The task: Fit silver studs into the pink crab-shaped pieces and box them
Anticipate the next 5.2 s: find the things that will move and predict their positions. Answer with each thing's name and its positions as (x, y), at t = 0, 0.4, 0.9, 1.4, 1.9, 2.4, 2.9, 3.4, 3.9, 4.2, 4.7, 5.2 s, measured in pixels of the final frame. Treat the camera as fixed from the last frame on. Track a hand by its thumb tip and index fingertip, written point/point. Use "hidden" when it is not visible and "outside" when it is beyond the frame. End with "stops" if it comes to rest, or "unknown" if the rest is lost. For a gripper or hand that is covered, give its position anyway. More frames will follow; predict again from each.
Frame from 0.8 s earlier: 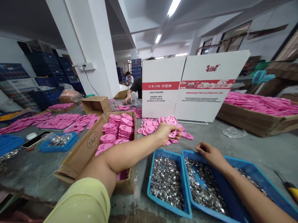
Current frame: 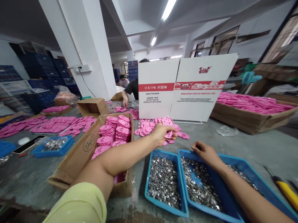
pink crab-shaped plastic piece: (169, 134) (174, 134) (188, 146) (196, 149) (197, 151) (197, 151) (197, 152) (198, 155) (199, 154) (199, 154) stops
left hand: (175, 130)/(176, 131) (173, 127)/(183, 130) (185, 139)/(198, 145) (189, 136)/(212, 144) (193, 139)/(210, 149) (196, 140)/(216, 145) (198, 142)/(217, 147) (198, 144)/(218, 149) (197, 143)/(212, 152) (196, 143)/(211, 152) (196, 144)/(211, 152) (199, 146)/(214, 156)
right hand: (190, 146)/(194, 149) (195, 141)/(198, 145) (205, 146)/(208, 151) (201, 154)/(204, 159) (206, 154)/(209, 159) (203, 154)/(205, 160) (202, 155)/(205, 161) (202, 156)/(206, 162) (205, 157)/(208, 163) (205, 157)/(208, 164) (205, 158)/(209, 166) (205, 159)/(209, 167)

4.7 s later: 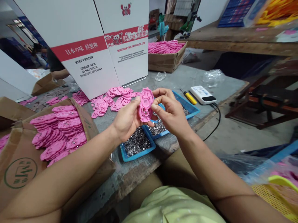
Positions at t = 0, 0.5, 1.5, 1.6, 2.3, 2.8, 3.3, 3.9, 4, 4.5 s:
pink crab-shaped plastic piece: (146, 105) (147, 105) (147, 106) (147, 106) (147, 106) (146, 104) (144, 103) (136, 103) stops
small silver stud: hidden hidden hidden hidden hidden (149, 108) (163, 98) hidden hidden hidden
left hand: (140, 97)/(152, 97) (142, 97)/(155, 99) (143, 97)/(155, 99) (143, 97)/(155, 99) (143, 97)/(154, 100) (148, 100)/(152, 101) (155, 109)/(148, 101) (147, 107)/(140, 102) (147, 106)/(141, 103) (148, 105)/(141, 106)
right hand: (149, 105)/(154, 109) (149, 106)/(154, 110) (149, 106)/(154, 110) (149, 106)/(154, 110) (150, 106)/(153, 110) (150, 106)/(152, 109) (166, 99)/(162, 101) (151, 114)/(151, 118) stops

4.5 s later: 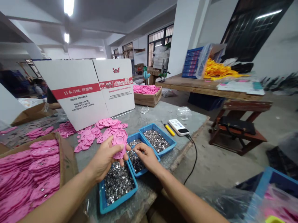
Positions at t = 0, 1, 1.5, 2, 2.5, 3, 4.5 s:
small silver stud: hidden hidden hidden hidden (136, 146) (136, 145) (127, 148)
left hand: (128, 144)/(124, 144) (125, 147)/(123, 141) (122, 137)/(123, 139) (125, 136)/(127, 134) (129, 146)/(126, 137) (130, 150)/(126, 139) (129, 149)/(121, 142)
right hand: (134, 150)/(135, 154) (139, 160)/(137, 162) (140, 156)/(138, 157) (138, 153)/(138, 153) (134, 147)/(141, 146) (135, 143)/(141, 143) (128, 147)/(128, 149)

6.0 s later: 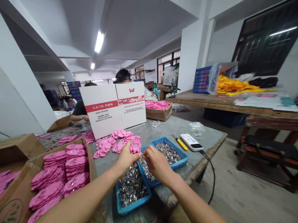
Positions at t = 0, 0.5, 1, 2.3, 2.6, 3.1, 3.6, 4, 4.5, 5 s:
left hand: (148, 153)/(138, 147) (144, 154)/(135, 148) (142, 156)/(137, 150) (142, 156)/(138, 150) (145, 156)/(138, 149) (130, 139)/(139, 141) (129, 135)/(140, 139) stops
right hand: (146, 154)/(144, 158) (143, 153)/(143, 158) (142, 153)/(141, 156) (143, 153)/(144, 159) (144, 151)/(147, 157) (155, 159)/(154, 162) (169, 152)/(167, 151) (167, 148)/(166, 148) (168, 146)/(165, 145) (169, 145)/(164, 144)

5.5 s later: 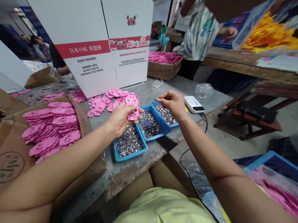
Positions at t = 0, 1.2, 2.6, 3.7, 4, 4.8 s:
small silver stud: (155, 100) (138, 111) (136, 108) hidden hidden hidden
left hand: (137, 105)/(137, 106) (141, 111)/(130, 104) (133, 101)/(139, 94) (143, 112)/(138, 103) (141, 112)/(137, 103) (137, 120)/(136, 110)
right hand: (155, 100)/(160, 101) (135, 112)/(140, 111) (138, 106)/(140, 108) (167, 115)/(166, 114) (167, 116)/(166, 116) unknown

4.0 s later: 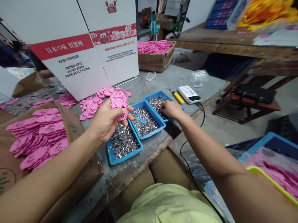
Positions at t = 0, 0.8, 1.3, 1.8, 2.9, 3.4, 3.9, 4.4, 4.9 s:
pink crab-shaped plastic piece: (119, 103) (119, 111) (119, 112) (120, 112) (119, 112) (120, 111) (120, 111) (120, 111) (119, 107)
left hand: (128, 112)/(124, 101) (124, 121)/(124, 110) (125, 123)/(124, 108) (125, 122)/(124, 109) (126, 121)/(124, 110) (125, 121)/(125, 109) (126, 122)/(125, 110) (126, 122)/(125, 108) (130, 116)/(123, 106)

